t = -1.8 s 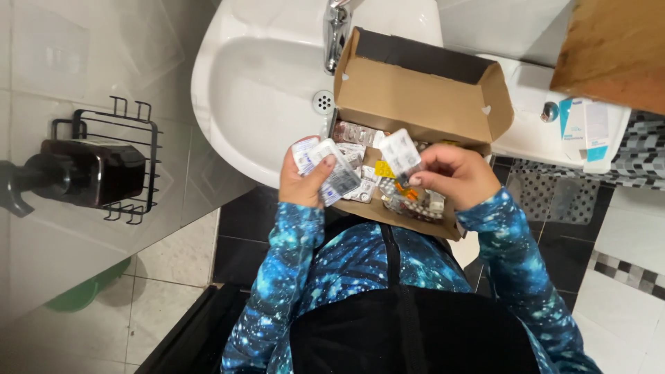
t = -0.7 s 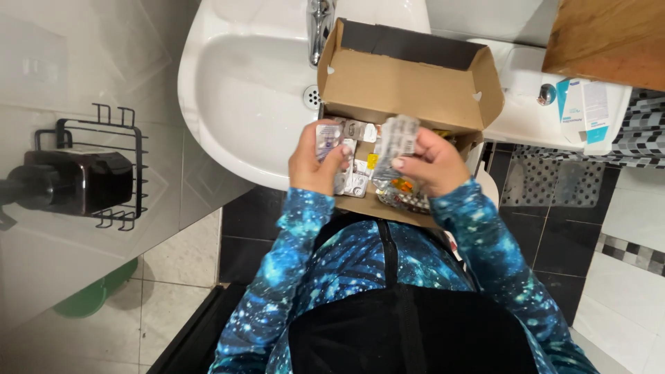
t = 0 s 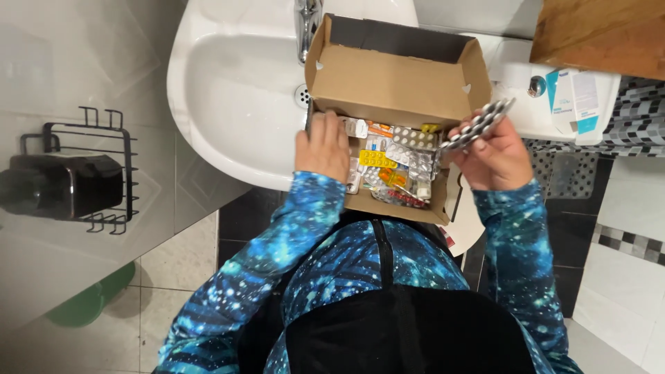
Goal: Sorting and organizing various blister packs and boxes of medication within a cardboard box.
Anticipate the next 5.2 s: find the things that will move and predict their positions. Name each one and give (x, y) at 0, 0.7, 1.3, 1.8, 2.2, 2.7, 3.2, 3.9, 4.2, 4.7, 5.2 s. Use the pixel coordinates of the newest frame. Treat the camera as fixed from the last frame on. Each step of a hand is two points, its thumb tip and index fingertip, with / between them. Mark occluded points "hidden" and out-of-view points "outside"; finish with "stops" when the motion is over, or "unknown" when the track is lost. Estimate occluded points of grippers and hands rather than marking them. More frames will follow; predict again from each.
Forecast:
silver blister pack of round white pills: (477, 126) (415, 137) (413, 132) hidden hidden hidden hidden hidden hidden hidden hidden
bunch of silver blister packs of white tablets: hidden (330, 166) (332, 160) (344, 157) (351, 161) (303, 155) (283, 159) (317, 150) (315, 151) (326, 161) (350, 174)
silver blister strip with printed foil: hidden hidden hidden (413, 155) (404, 155) (396, 143) hidden hidden hidden hidden hidden
silver blister pack with printed foil: hidden hidden hidden hidden hidden hidden hidden hidden hidden (397, 151) (351, 174)
left hand: (337, 149)/(336, 125) (344, 157)/(346, 149) (334, 162)/(337, 134) (347, 161)/(346, 127) (343, 168)/(357, 133) (296, 164)/(310, 125) (272, 166)/(281, 126) (308, 160)/(311, 119) (307, 161)/(310, 121) (318, 168)/(320, 127) (346, 180)/(347, 141)
right hand: (476, 143)/(479, 114) (397, 158)/(396, 148) (401, 155)/(405, 152) (429, 150)/(425, 133) (421, 152)/(419, 131) (415, 141)/(413, 123) (344, 148)/(341, 128) (415, 148)/(415, 137) (412, 141)/(412, 136) (412, 154)/(403, 146) (371, 177)/(367, 165)

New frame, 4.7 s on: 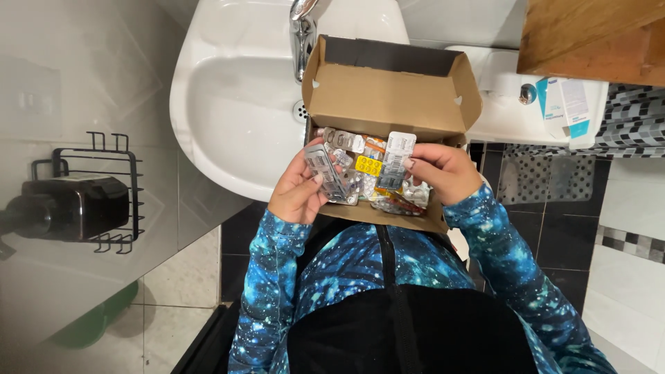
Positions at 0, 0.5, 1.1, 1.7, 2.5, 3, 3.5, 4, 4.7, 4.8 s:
bunch of silver blister packs of white tablets: (326, 172) (350, 184) (338, 169) (323, 179) (344, 188) (350, 189) (351, 189) (350, 184) (337, 176) (330, 178)
silver blister pack with printed foil: (395, 161) (351, 184) hidden hidden hidden hidden hidden hidden hidden hidden
long silver blister pack with opened pockets: hidden hidden hidden hidden hidden hidden hidden (406, 163) (381, 147) (381, 147)
left hand: (319, 180)/(319, 141) (346, 191)/(346, 153) (344, 180)/(325, 148) (318, 165)/(312, 153) (340, 178)/(339, 146) (346, 182)/(356, 151) (346, 182)/(357, 153) (346, 179)/(353, 148) (341, 170)/(327, 143) (334, 170)/(316, 144)
right hand: (409, 164)/(400, 156) (371, 187)/(366, 175) (349, 200)/(345, 165) (412, 184)/(398, 170) (435, 152)/(433, 148) (418, 175)/(422, 175) (420, 173)/(424, 174) (438, 169)/(437, 167) (346, 219)/(355, 194) (341, 223)/(348, 183)

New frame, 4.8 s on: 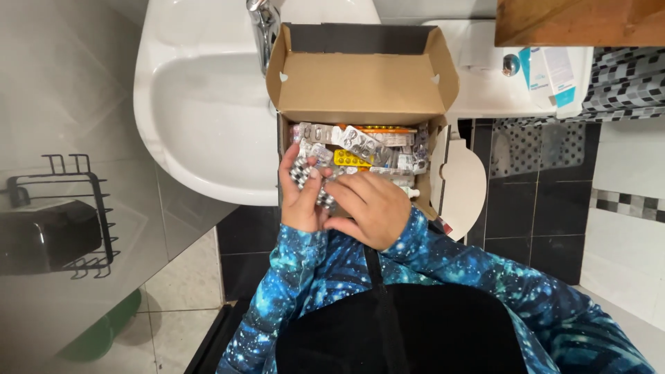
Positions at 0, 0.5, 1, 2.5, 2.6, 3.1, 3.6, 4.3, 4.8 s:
bunch of silver blister packs of white tablets: (313, 183) (314, 181) (305, 174) (321, 182) (319, 177) (321, 179) (336, 175) (307, 180) (304, 183)
left hand: (316, 173)/(297, 147) (316, 181)/(298, 152) (305, 167)/(288, 145) (324, 168)/(307, 145) (317, 165)/(302, 144) (314, 164)/(304, 143) (337, 163)/(322, 141) (307, 175)/(293, 153) (306, 174)/(281, 146)
right hand: (326, 230)/(329, 189) (331, 205)/(330, 179) (413, 170)/(418, 169) (367, 160)/(359, 156) (376, 162)/(370, 160) (393, 188)/(393, 185) (366, 165)/(369, 162) (342, 204)/(333, 181) (327, 220)/(328, 194)

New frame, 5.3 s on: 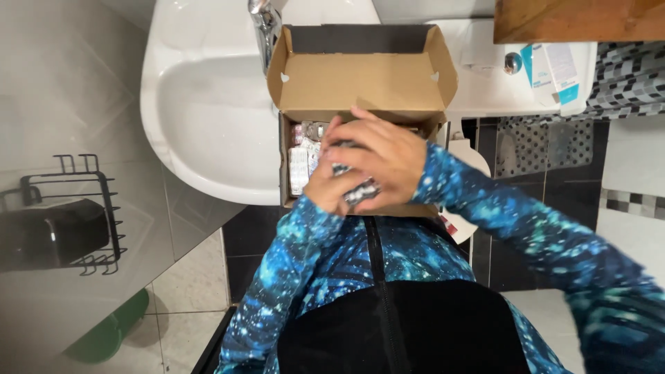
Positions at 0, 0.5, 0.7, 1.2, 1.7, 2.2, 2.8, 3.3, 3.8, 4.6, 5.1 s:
bunch of silver blister packs of white tablets: (354, 177) (366, 168) (367, 167) (360, 166) (285, 138) (281, 144) (283, 146) (287, 144) (285, 145) (283, 145) (279, 144)
orange pencil: (391, 136) (391, 136) (391, 136) (391, 136) (391, 136) (391, 136) (391, 136) (391, 136) (391, 136) (397, 160) (374, 191)
left hand: (362, 173)/(351, 125) (355, 154)/(363, 118) (346, 151)/(355, 110) (341, 164)/(359, 146) (283, 151)/(275, 126) (277, 155)/(270, 131) (278, 155)/(274, 132) (281, 155)/(275, 132) (279, 156)/(275, 131) (279, 155)/(275, 130) (273, 154)/(275, 132)
right hand: (349, 214)/(330, 154) (363, 207)/(331, 128) (367, 192)/(332, 132) (355, 214)/(334, 149) (370, 144)/(357, 133) (363, 155)/(356, 141) (346, 153)/(334, 135) (348, 146)/(344, 136) (343, 142)/(347, 140) (373, 206)/(365, 197) (337, 145)/(324, 126)

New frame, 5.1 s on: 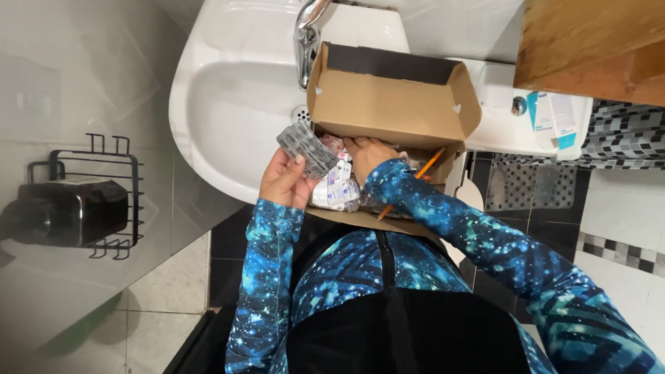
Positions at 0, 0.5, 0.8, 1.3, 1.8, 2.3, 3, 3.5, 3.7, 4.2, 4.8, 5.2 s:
bunch of silver blister packs of white tablets: (306, 150) (303, 151) (302, 151) (303, 154) (375, 155) (376, 159) (373, 154) (367, 157) (361, 159) stops
silver blister pack with large oval pockets: hidden hidden hidden hidden hidden hidden hidden (342, 170) (340, 169) (336, 165) (332, 160) (332, 149)
left hand: (300, 159)/(304, 138) (297, 159)/(300, 137) (297, 158)/(300, 137) (297, 159)/(299, 137) (373, 163)/(364, 137) (371, 165)/(359, 147) (353, 162)/(340, 141) (334, 162)/(332, 137) (343, 156)/(343, 141) (339, 166)/(336, 157) (347, 180)/(340, 156) (331, 171)/(329, 163)
right hand: (357, 158)/(346, 138) (371, 160)/(356, 147) (370, 171)/(368, 160) (372, 182)/(373, 162) (389, 194)/(382, 191) (386, 192)/(386, 192) (366, 171)/(375, 168) (363, 171)/(376, 167) (361, 163)/(378, 168) (361, 162)/(372, 162) (359, 160)/(373, 167) (370, 166)/(380, 163)

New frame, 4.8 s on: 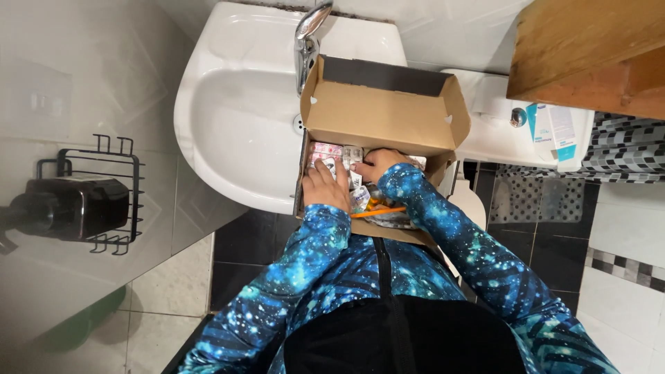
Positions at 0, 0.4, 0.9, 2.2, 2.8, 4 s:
silver blister pack with large oval pockets: (328, 166) (328, 155) (379, 173) (407, 166) (353, 163) hidden
narrow silver blister strip: hidden hidden (350, 181) (268, 192) (320, 180) hidden
left hand: (343, 186)/(337, 162) (326, 176)/(325, 169) (348, 193)/(354, 169) (258, 192)/(268, 176) (328, 188)/(324, 167) (332, 208)/(344, 200)
right hand: (354, 166)/(369, 174) (364, 173)/(375, 170) (394, 189)/(377, 158) (421, 185)/(417, 164) (368, 197)/(362, 179) (408, 186)/(392, 175)

